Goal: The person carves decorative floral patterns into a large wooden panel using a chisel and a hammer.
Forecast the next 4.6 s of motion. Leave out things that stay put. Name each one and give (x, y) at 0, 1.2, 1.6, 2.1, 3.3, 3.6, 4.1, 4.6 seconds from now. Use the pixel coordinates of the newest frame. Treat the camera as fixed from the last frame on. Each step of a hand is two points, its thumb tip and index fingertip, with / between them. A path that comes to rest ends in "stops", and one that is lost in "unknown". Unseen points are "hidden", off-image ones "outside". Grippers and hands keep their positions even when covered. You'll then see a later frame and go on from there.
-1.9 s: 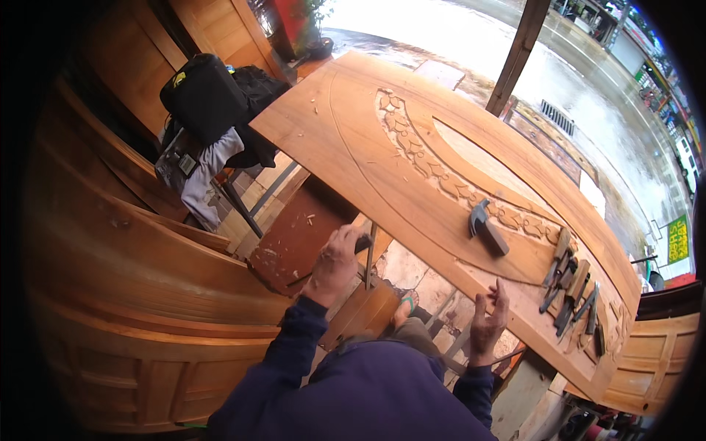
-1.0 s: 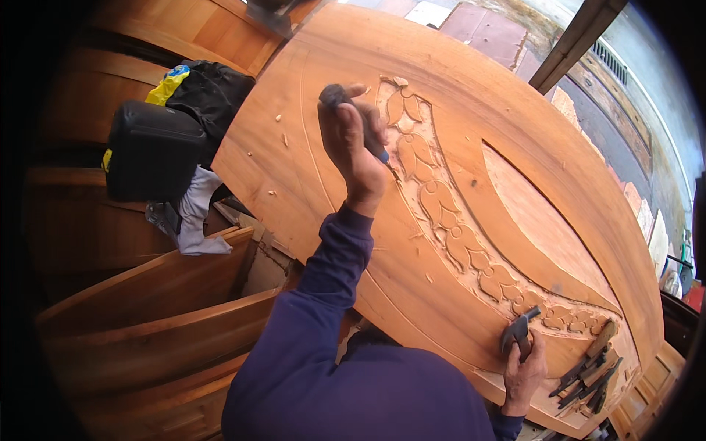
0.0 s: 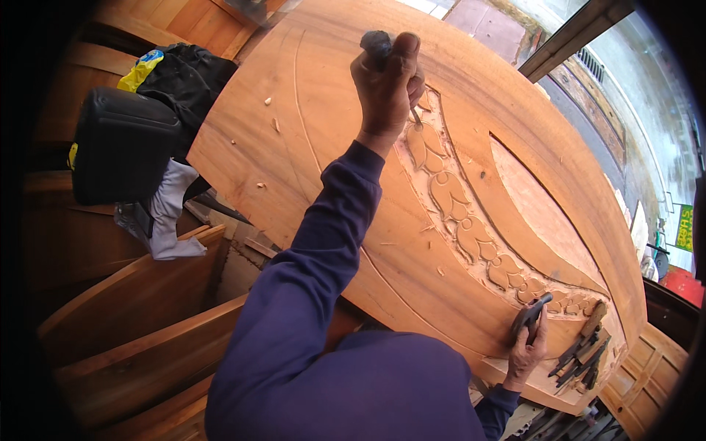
claw hammer: (531, 320) (573, 80) (645, 75) (422, 59) (525, 252) (533, 248) (529, 237) (516, 244)
dark-handled chisel with blue band: (386, 64) (375, 55) (408, 80) (409, 80) (372, 147) (451, 174) stops
left hand: (408, 34)/(403, 73) (398, 23)/(395, 63) (438, 62)/(426, 84) (454, 83)/(450, 87) (395, 127)/(371, 117) (466, 165)/(450, 157) stops
right hand: (526, 327)/(549, 306) (565, 107)/(569, 46) (606, 101)/(628, 48) (482, 58)/(456, 8) (503, 268)/(513, 248) (518, 261)/(527, 244) (506, 245)/(525, 226) (504, 251)/(522, 233)

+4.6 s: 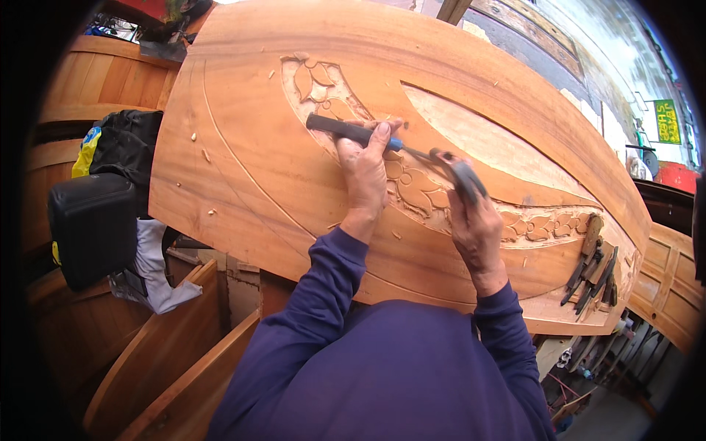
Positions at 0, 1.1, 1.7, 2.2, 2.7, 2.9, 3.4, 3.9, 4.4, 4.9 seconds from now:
claw hammer: (463, 182) (496, 180) (500, 178) (496, 178) outside hidden (297, 13) (519, 39) outside (370, 22)
dark-handled chisel with blue band: (373, 138) (274, 104) (275, 63) (290, 59) (296, 59) (298, 57) (304, 59) (285, 59) (299, 62) (277, 104)
left hand: (382, 122)/(365, 120) (314, 113)/(299, 103) (308, 82)/(295, 71) (317, 83)/(305, 70) (324, 91)/(311, 67) (324, 92)/(313, 76) (325, 95)/(312, 78) (323, 85)/(307, 75) (325, 89)/(308, 83) (315, 101)/(299, 97)
right hand: (456, 193)/(465, 168) (489, 196)/(487, 185) (495, 195)/(494, 179) (489, 195)/(492, 177) (493, 48)/outside outside (350, 18)/outside (482, 72)/(498, 26) outside (391, 54)/(362, 6)

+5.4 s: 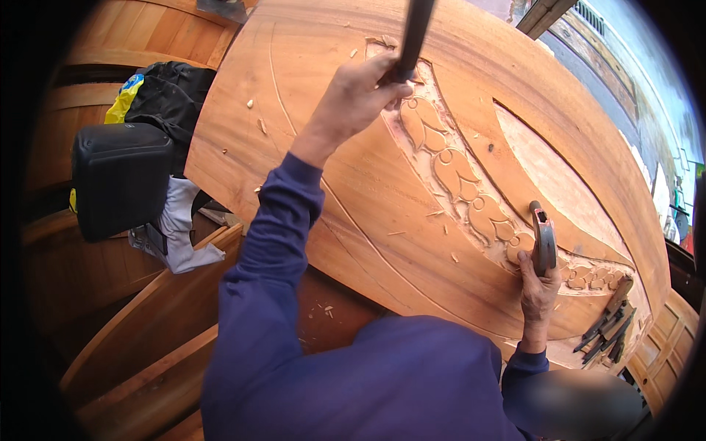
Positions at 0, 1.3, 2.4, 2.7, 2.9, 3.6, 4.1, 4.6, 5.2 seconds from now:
claw hammer: (543, 240) (543, 241) (511, 33) (615, 98) (644, 107) (574, 40) (636, 111) (672, 114) (575, 18)
dark-handled chisel with blue band: (413, 44) (392, 45) (420, 54) (438, 49) (448, 53) (439, 50) (420, 47) (404, 43) (403, 46)
left hand: (409, 88)/(410, 67) (407, 83)/(405, 62) (424, 93)/(436, 75) (433, 90)/(438, 76) (437, 91)/(442, 74) (424, 94)/(429, 73) (424, 73)/(420, 57) (416, 71)/(413, 54) (416, 88)/(415, 68)
right hand: (523, 255)/(542, 231) (523, 255)/(529, 244) (542, 62)/outside (581, 106)/(610, 66) (611, 109)/(642, 73) (539, 50)/outside (601, 131)/(627, 95) (629, 123)/(655, 90) (559, 22)/outside

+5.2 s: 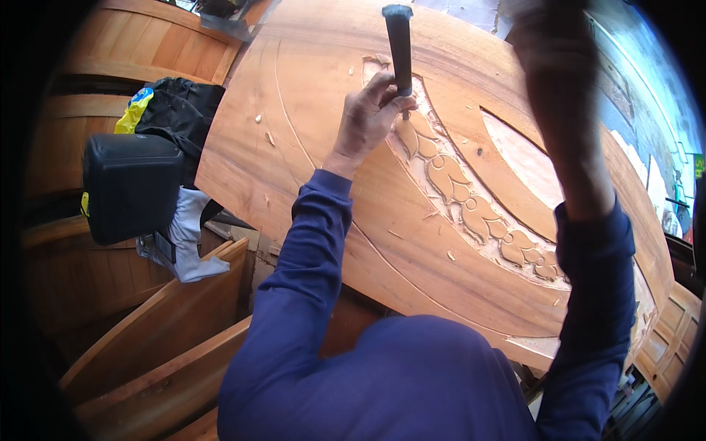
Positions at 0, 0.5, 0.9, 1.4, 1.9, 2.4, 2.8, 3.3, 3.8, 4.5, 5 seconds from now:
claw hammer: (546, 22) (570, 115) (569, 306) (567, 298) (571, 295) (571, 296) (571, 295) (570, 294) (654, 265) (557, 151) (590, 238)
dark-handled chisel with blue band: (403, 61) (408, 62) (364, 64) (365, 132) (390, 99) (407, 100) (409, 100) (410, 103) (417, 119) (441, 116) (392, 100)
left hand: (416, 99)/(414, 80) (418, 96)/(410, 83) (404, 95)/(395, 88) (414, 140)/(398, 125) (426, 137)/(408, 118) (443, 137)/(426, 122) (445, 138)/(428, 122) (445, 139)/(426, 123) (446, 146)/(434, 135) (449, 142)/(441, 129) (436, 132)/(426, 120)
right hand: (533, 28)/outside (548, 137)/(560, 88) (549, 311)/(567, 299) (546, 305)/(559, 294) (550, 304)/(567, 290) (550, 303)/(569, 289) (551, 303)/(570, 288) (550, 301)/(570, 286) (605, 270)/(651, 249) (563, 176)/(577, 139) (566, 247)/(608, 223)

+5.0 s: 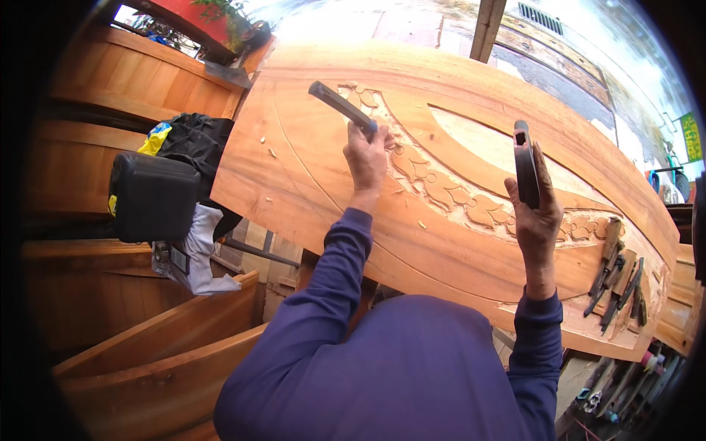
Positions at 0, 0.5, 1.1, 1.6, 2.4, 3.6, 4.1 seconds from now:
claw hammer: (526, 168) (521, 125) (362, 101) (467, 82) (374, 91) (506, 225) (504, 225)
dark-handled chisel with blue band: (353, 114) (361, 138) (374, 136) (359, 126) (386, 121) (324, 139) (356, 121)
left hand: (389, 131)/(380, 124) (389, 141)/(383, 137) (396, 141)/(389, 130) (390, 135)/(380, 125) (399, 137)/(393, 126) (362, 148)/(342, 131) (387, 141)/(378, 111)
right hand: (511, 186)/(534, 147) (507, 145)/(523, 99) (416, 99)/(362, 91) (478, 106)/(464, 55) (427, 86)/(377, 75) (498, 242)/(511, 211) (499, 240)/(511, 211)

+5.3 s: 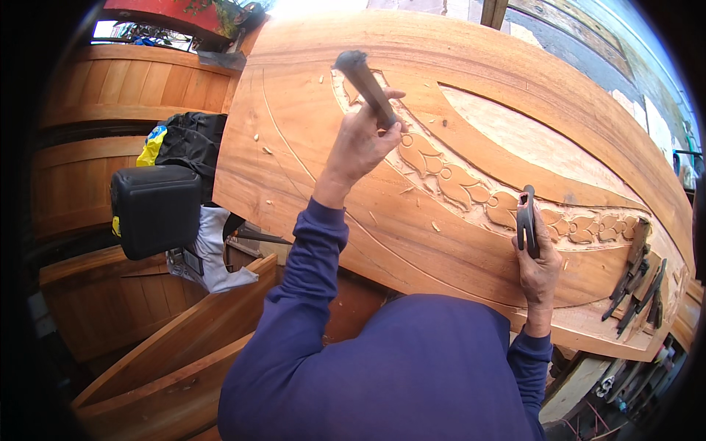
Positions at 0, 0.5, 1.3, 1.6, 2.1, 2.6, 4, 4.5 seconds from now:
claw hammer: (527, 223) (527, 222) (418, 58) (438, 66) (575, 97) hidden (405, 48) (540, 87)
dark-handled chisel with blue band: (373, 95) (394, 73) (409, 103) (420, 89) (422, 70) (439, 110) (406, 83) (366, 83)
left hand: (401, 125)/(404, 97) (409, 111)/(410, 97) (411, 122)/(415, 108) (438, 115)/(441, 90) (455, 90)/(440, 99) (464, 124)/(452, 128) (445, 79)/(433, 93) (382, 56)/(379, 82)
right hand: (520, 241)/(536, 206) (519, 239)/(534, 204) (477, 75)/(445, 31) (482, 89)/(451, 44) (560, 122)/(583, 69) (565, 70)/(605, 26) (491, 39)/outside (535, 114)/(537, 53)

